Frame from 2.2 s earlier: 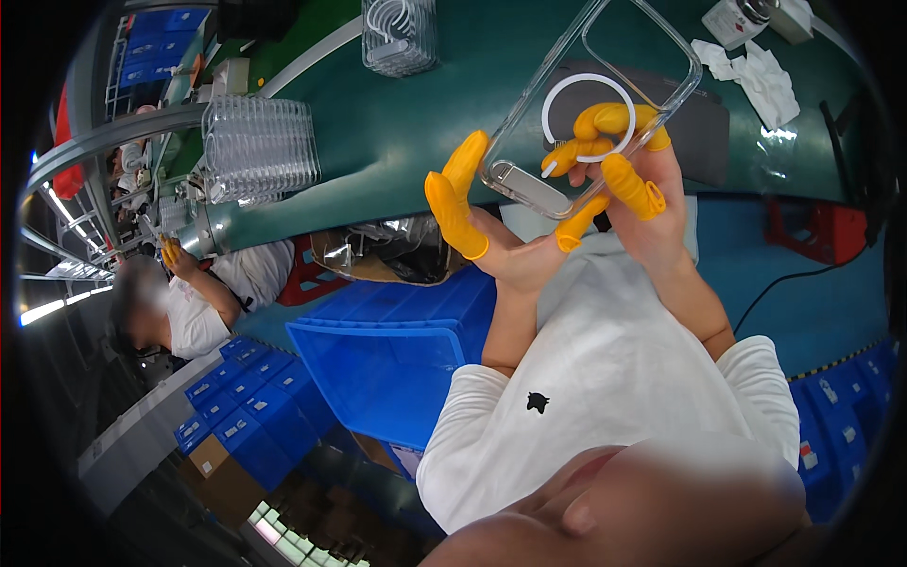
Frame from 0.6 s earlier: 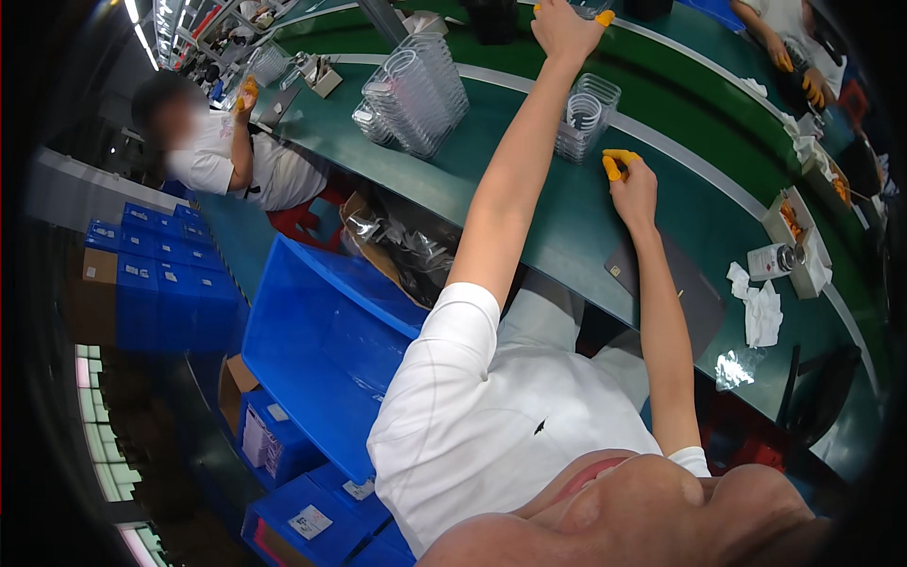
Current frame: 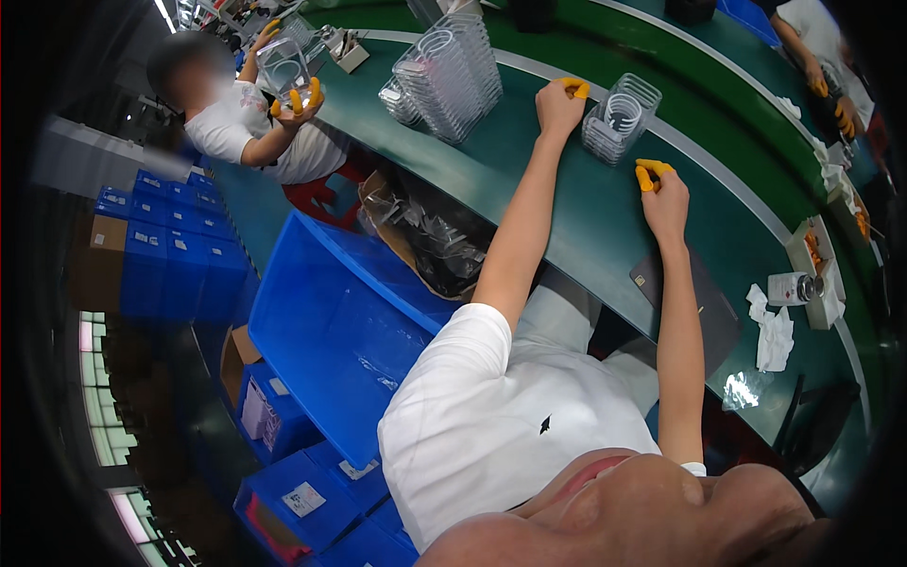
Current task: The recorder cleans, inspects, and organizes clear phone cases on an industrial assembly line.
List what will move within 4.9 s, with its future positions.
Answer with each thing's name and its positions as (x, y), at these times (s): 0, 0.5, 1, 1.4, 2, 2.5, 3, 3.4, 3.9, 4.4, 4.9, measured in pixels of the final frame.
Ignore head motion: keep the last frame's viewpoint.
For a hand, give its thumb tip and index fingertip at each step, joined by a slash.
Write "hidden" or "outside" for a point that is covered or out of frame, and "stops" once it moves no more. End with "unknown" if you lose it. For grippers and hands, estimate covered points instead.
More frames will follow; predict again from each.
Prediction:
clear phone case with white ring: (285, 69) (285, 69) (297, 91) (259, 123) (642, 225) (673, 209) (670, 214) (665, 217) (662, 219) (679, 215) (663, 198)
left hand: (582, 90)/(576, 83) (474, 103)/(455, 99) (337, 93)/(270, 104) (308, 90)/(253, 108) (583, 199)/(673, 250) (597, 228)/(625, 201) (662, 297)/(605, 192) (664, 292)/(604, 193) (665, 293)/(601, 193) (655, 291)/(604, 200) (649, 260)/(610, 178)
right hand: (645, 177)/(649, 171) (646, 179)/(648, 171) (633, 176)/(635, 169) (636, 179)/(636, 168) (701, 170)/(670, 179) (715, 173)/(700, 170) (733, 175)/(716, 185) (727, 174)/(712, 188) (721, 170)/(704, 182) (732, 194)/(710, 173) (706, 176)/(695, 175)

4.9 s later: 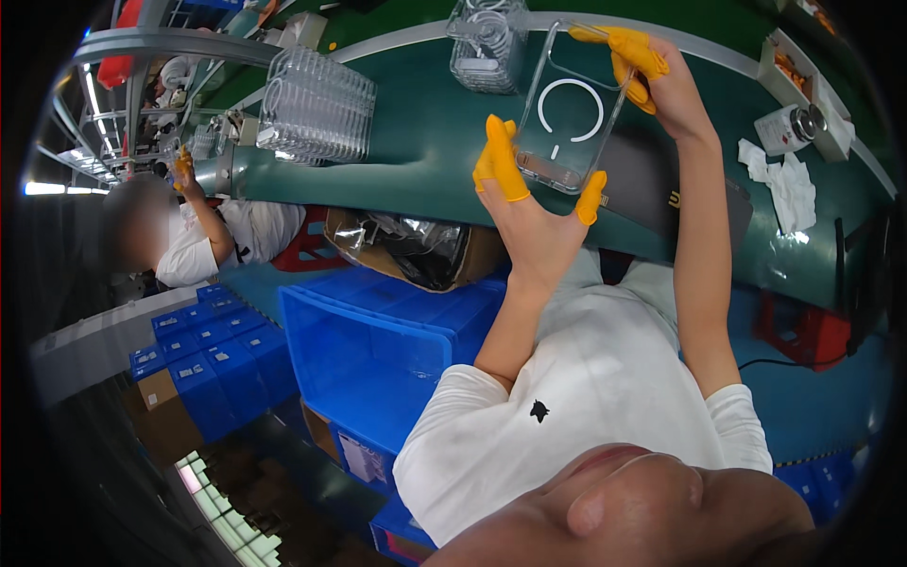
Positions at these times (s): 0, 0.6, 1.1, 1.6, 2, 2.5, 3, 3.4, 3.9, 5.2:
clear phone case with white ring: (571, 108) (545, 4) (616, 113) (608, 136) (592, 138) (575, 146) (571, 147) (528, 128) (535, 125) outside
left hand: (598, 179)/(493, 123) (566, 69)/(453, 4) (612, 185)/(519, 104) (610, 208)/(527, 122) (594, 213)/(506, 131) (587, 220)/(493, 146) (587, 222)/(492, 146) (510, 208)/(519, 134) (461, 175)/(556, 140) (515, 19)/outside
right hand: (621, 49)/(607, 55) (641, 29)/(610, 18) (679, 60)/(607, 32) (643, 74)/(585, 44) (624, 78)/(583, 42) (609, 93)/(568, 51) (599, 66)/(555, 47) (610, 81)/(559, 37) (612, 71)/(561, 34) (596, 41)/(574, 26)

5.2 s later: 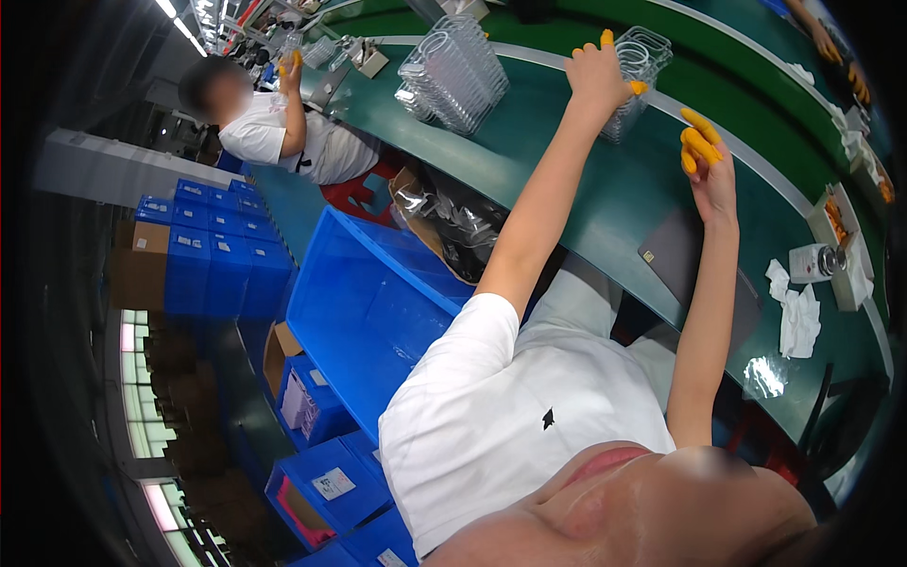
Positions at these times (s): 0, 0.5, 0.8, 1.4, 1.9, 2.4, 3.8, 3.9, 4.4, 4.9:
clear phone case with white ring: (635, 60) (622, 46) (431, 83) (356, 123) (391, 118) (390, 104) (374, 96) stops
left hand: (641, 90)/(601, 42) (632, 88)/(588, 45) (482, 107)/(375, 87) (382, 131)/(338, 147) (409, 127)/(373, 134) (414, 126)/(402, 124) (486, 153)/(479, 142) (532, 138)/(531, 125) (574, 138)/(570, 125) (626, 151)/(581, 112)
right hand: (694, 133)/(683, 115) (694, 131)/(683, 113) (690, 135)/(681, 119) (677, 140)/(668, 126) (672, 155)/(661, 135) (661, 155)/(652, 142) (656, 166)/(642, 152) (668, 169)/(651, 150) stops

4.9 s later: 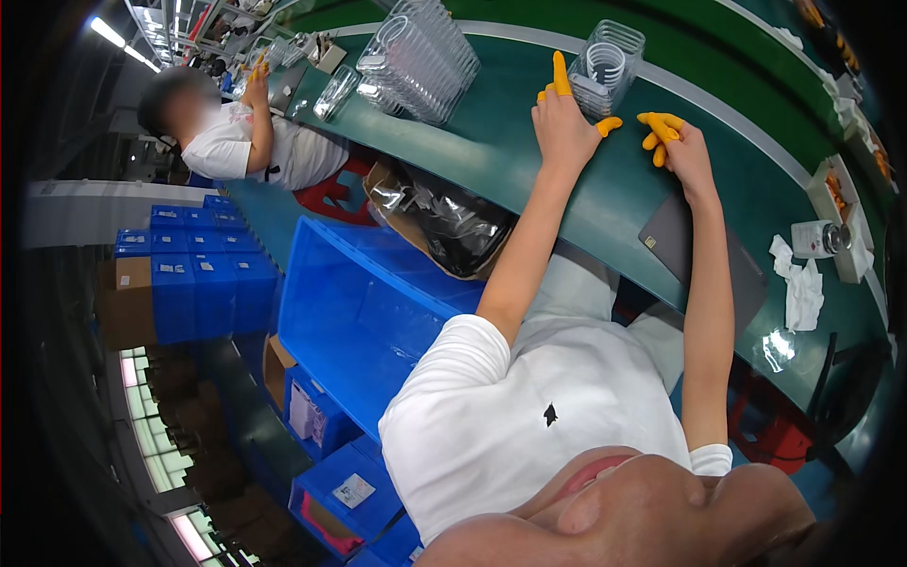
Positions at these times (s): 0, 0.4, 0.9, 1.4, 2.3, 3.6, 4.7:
small stack of clear phone cases: (605, 71) (605, 87) (607, 103) stops
clear phone case with white ring: hidden hidden (604, 91) (610, 90) (684, 211) (713, 278) (624, 191)
clear phone case with white ring: hidden hidden (604, 96) (611, 94) (684, 213) (716, 283) (716, 288)
left hand: (616, 126)/(564, 87) (595, 132)/(557, 78) (588, 139)/(551, 53) (587, 130)/(564, 110) (656, 255)/(625, 145) (685, 325)/(690, 211) (607, 232)/(565, 156)
right hand: (664, 138)/(648, 119) (673, 133)/(659, 113) (694, 126)/(687, 110) (693, 127)/(687, 112) (752, 186)/(719, 180) (773, 288)/(760, 265) (787, 291)/(766, 320)

